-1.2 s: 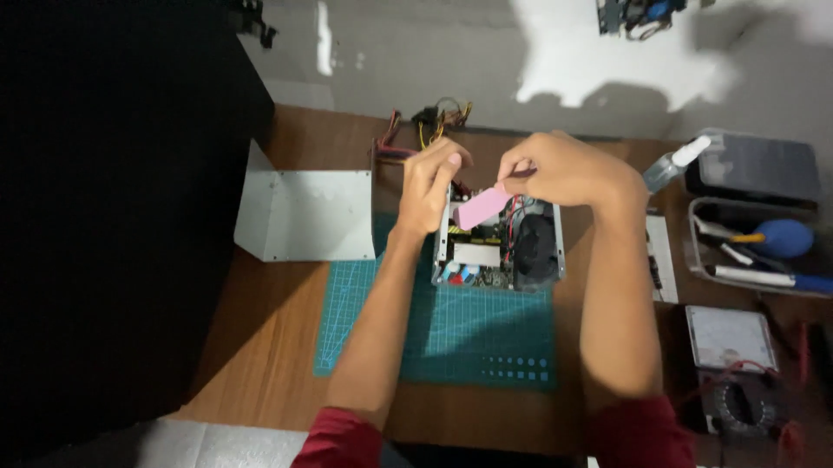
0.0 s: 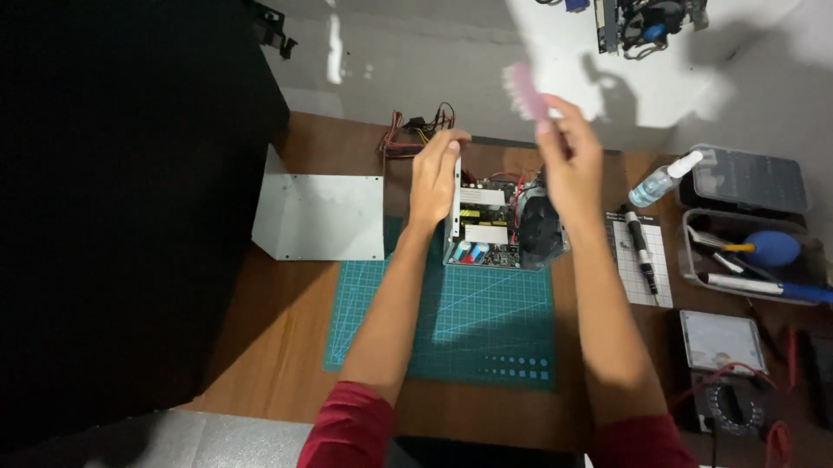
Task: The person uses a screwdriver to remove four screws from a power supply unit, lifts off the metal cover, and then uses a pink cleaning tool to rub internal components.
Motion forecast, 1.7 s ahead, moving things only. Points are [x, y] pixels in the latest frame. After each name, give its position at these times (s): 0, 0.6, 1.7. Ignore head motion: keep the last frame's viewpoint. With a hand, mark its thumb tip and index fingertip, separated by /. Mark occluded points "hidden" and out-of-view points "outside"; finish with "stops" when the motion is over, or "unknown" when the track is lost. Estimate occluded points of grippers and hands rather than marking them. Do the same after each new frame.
pink cleaning brush: [528, 96] [577, 150] [513, 184]
left hand: [450, 139]/[471, 138] [458, 160]/[479, 155] [465, 200]/[483, 152]
right hand: [543, 122]/[541, 96] [560, 175]/[567, 153] [534, 187]/[529, 179]

